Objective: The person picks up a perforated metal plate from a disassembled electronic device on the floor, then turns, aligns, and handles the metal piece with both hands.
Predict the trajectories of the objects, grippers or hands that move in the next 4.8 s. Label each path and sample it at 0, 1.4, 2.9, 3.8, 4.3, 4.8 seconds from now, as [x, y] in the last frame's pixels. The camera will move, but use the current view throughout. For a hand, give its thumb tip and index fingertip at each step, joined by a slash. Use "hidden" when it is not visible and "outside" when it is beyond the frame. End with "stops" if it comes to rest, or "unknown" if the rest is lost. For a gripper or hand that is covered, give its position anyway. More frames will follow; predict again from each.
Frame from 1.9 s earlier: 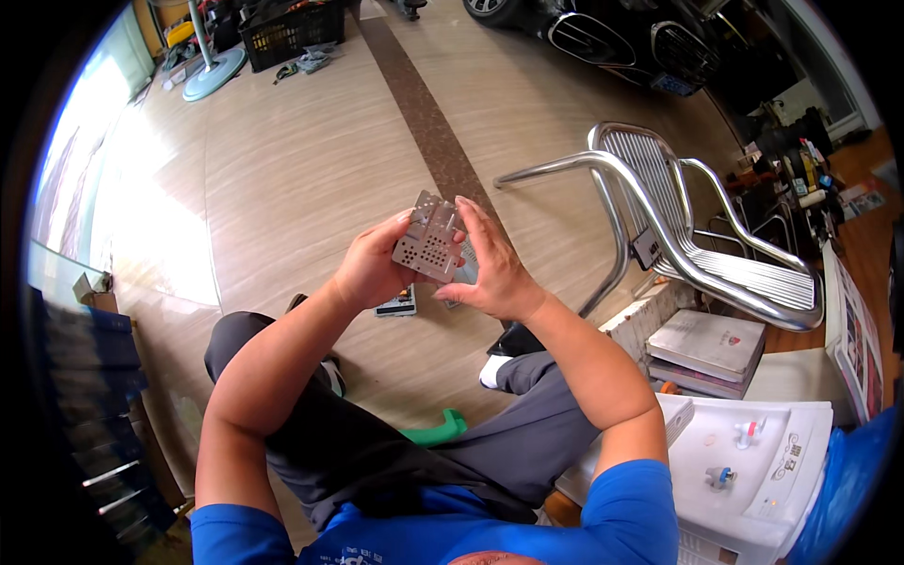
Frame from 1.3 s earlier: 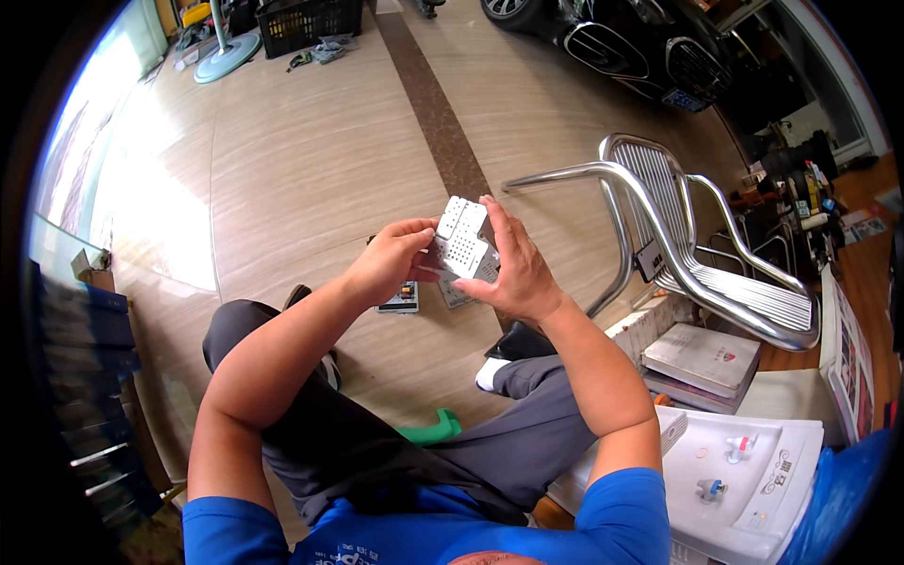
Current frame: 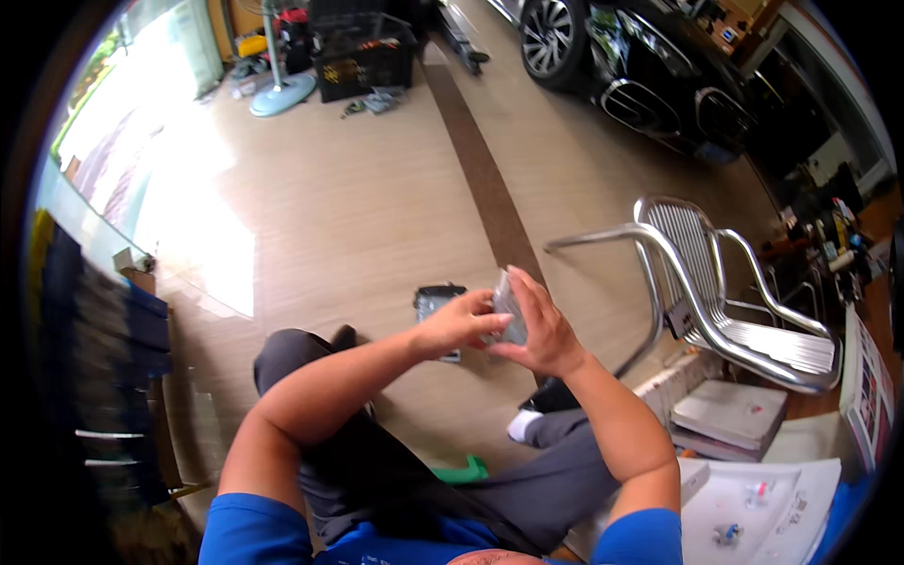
perforated metal plate: [507, 308] [505, 299] [496, 311] [497, 316] [501, 313] [491, 325]
left hand: [507, 314]/[506, 303] [505, 331]/[513, 277] [483, 284]/[504, 282] [494, 303]/[510, 288] [497, 311]/[520, 289] [493, 302]/[514, 292]
right hand: [493, 348]/[513, 274] [491, 337]/[504, 276] [485, 336]/[497, 282] [498, 333]/[514, 274] stops

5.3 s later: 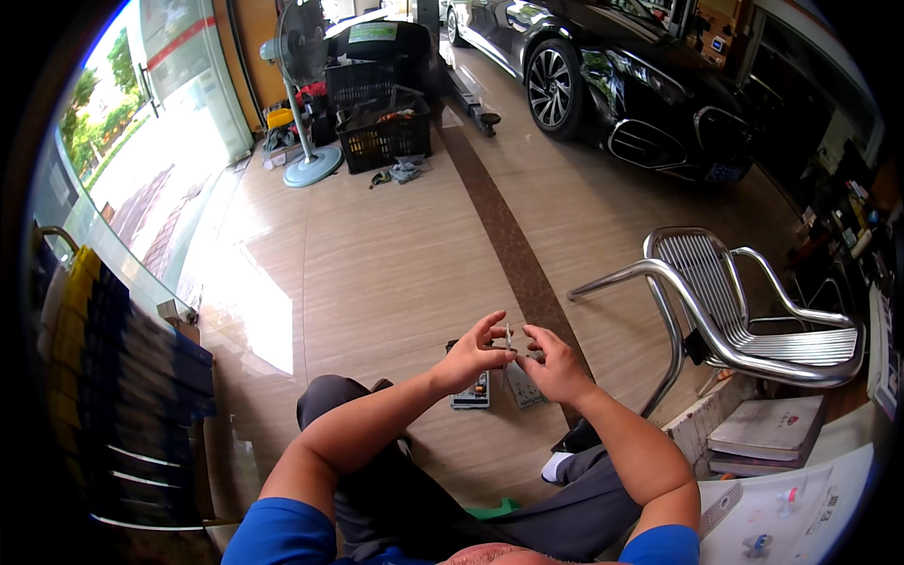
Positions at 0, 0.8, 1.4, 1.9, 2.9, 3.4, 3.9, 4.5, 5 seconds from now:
perforated metal plate: [510, 346] [505, 353] [512, 345] [516, 352] [521, 347] [531, 347] [524, 354] stops
left hand: [510, 354]/[504, 313] [510, 375]/[505, 315] [493, 329]/[502, 315] [507, 333]/[531, 335] [518, 367]/[518, 321] [523, 367]/[526, 326] [511, 346]/[527, 329] [519, 365]/[524, 327] [521, 368]/[525, 329]
right hand: [520, 361]/[526, 326] [511, 344]/[494, 354] [502, 370]/[528, 323] [509, 386]/[527, 322] [506, 386]/[526, 324] [511, 381]/[536, 314] [512, 381]/[527, 320] [508, 386]/[526, 320] [512, 377]/[522, 326]

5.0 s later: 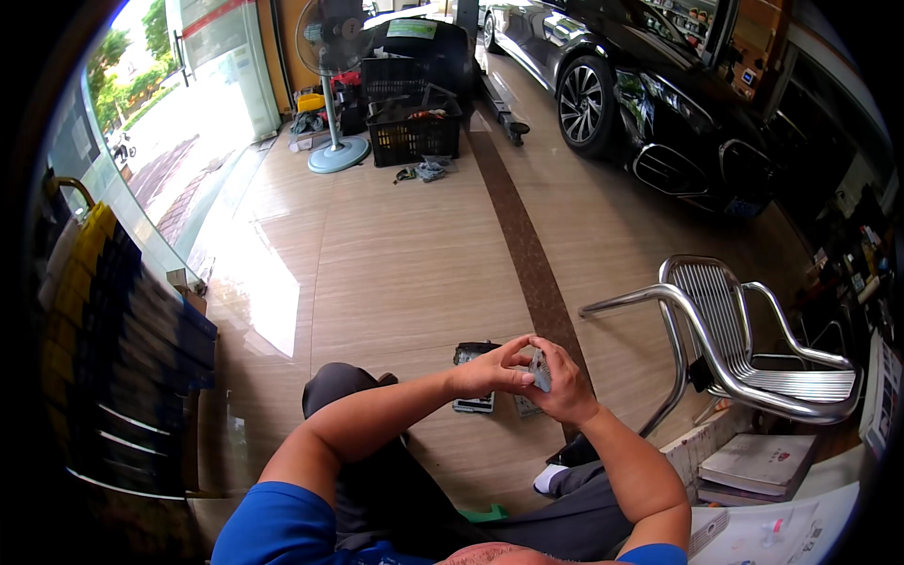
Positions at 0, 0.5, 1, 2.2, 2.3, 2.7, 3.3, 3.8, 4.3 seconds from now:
left hand: [532, 377]/[537, 339] [531, 379]/[531, 333] [530, 371]/[532, 334] [525, 359]/[540, 343] [525, 363]/[539, 342] [524, 370]/[532, 334] [531, 374]/[534, 336] [533, 367]/[530, 338] [532, 382]/[529, 335]
right hand: [521, 385]/[537, 336] [521, 384]/[540, 335] [518, 389]/[539, 337] [533, 380]/[539, 336] [531, 380]/[536, 337] [527, 388]/[532, 337] [521, 398]/[542, 331] [524, 393]/[544, 330] [530, 372]/[555, 331]

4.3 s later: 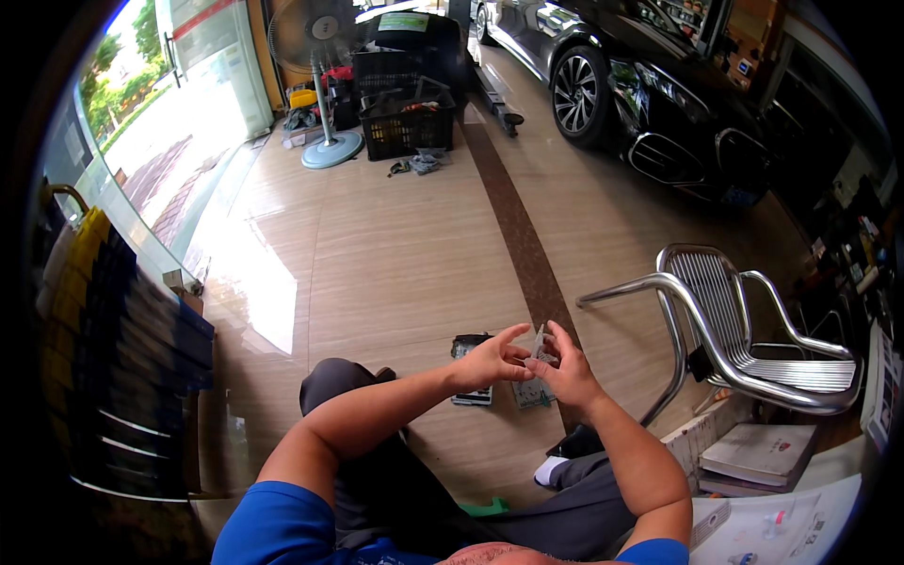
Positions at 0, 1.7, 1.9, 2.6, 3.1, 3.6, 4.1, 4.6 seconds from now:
left hand: [529, 374]/[526, 326] [530, 368]/[528, 325] [530, 371]/[530, 327] [522, 347]/[530, 327] [524, 350]/[531, 329] [525, 364]/[528, 327] [527, 358]/[530, 329] [526, 341]/[539, 335]
right hand: [527, 364]/[552, 322] [517, 384]/[541, 322] [514, 387]/[539, 325] [520, 378]/[550, 317] [519, 385]/[536, 324] [512, 388]/[541, 322] [517, 381]/[549, 319] [524, 384]/[540, 326]

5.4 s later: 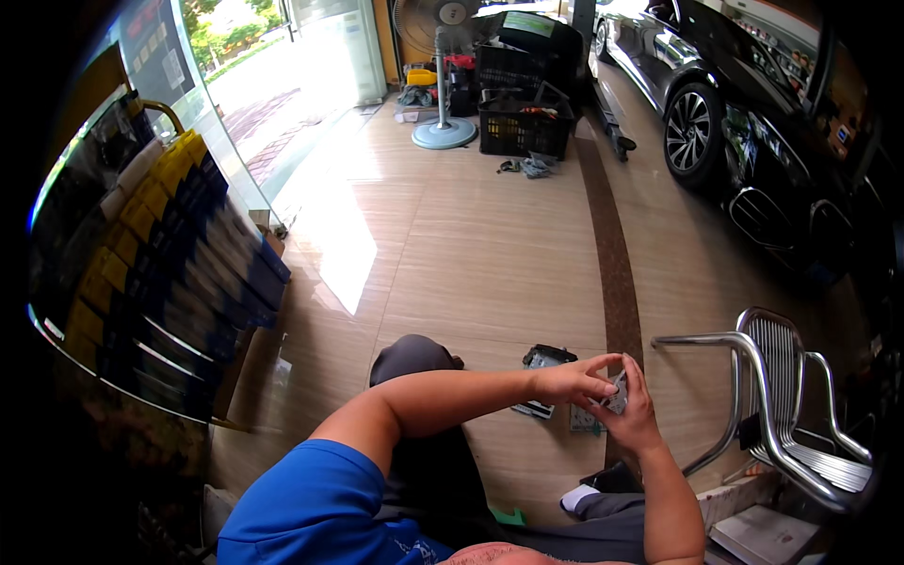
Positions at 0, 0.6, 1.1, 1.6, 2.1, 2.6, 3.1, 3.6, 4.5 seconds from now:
left hand: [612, 389]/[621, 359] [609, 377]/[621, 360] [606, 372]/[622, 365] [605, 390]/[616, 352] [607, 384]/[618, 364] [596, 398]/[607, 345] [599, 412]/[625, 352] [602, 410]/[624, 351] [606, 365]/[612, 359]
right hand: [592, 408]/[628, 354] [592, 408]/[627, 355] [593, 412]/[615, 360] [583, 423]/[615, 358] [588, 414]/[621, 357] [593, 409]/[627, 356] [597, 406]/[632, 354] [600, 405]/[641, 351] [600, 402]/[613, 367]

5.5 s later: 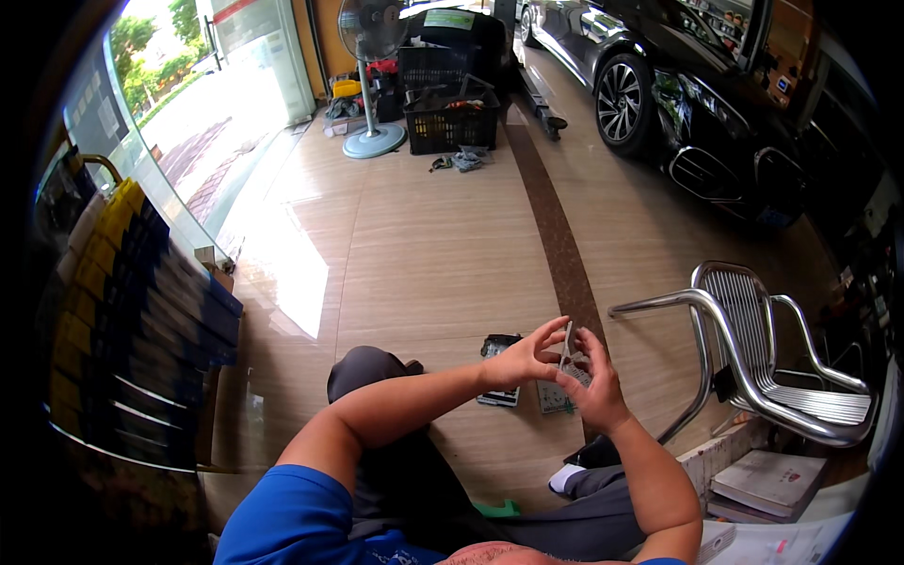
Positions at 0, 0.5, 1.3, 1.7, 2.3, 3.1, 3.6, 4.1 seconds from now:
left hand: [562, 376]/[568, 319] [560, 394]/[572, 328] [561, 369]/[573, 335] [560, 379]/[577, 341] [561, 387]/[565, 329] [559, 387]/[565, 345] [556, 340]/[569, 348] [559, 350]/[566, 332]
right hand: [560, 374]/[583, 331] [554, 379]/[570, 338] [551, 390]/[580, 330] [548, 392]/[577, 331] [555, 382]/[578, 335] [565, 381]/[586, 336] [554, 390]/[561, 353] [560, 386]/[563, 361]

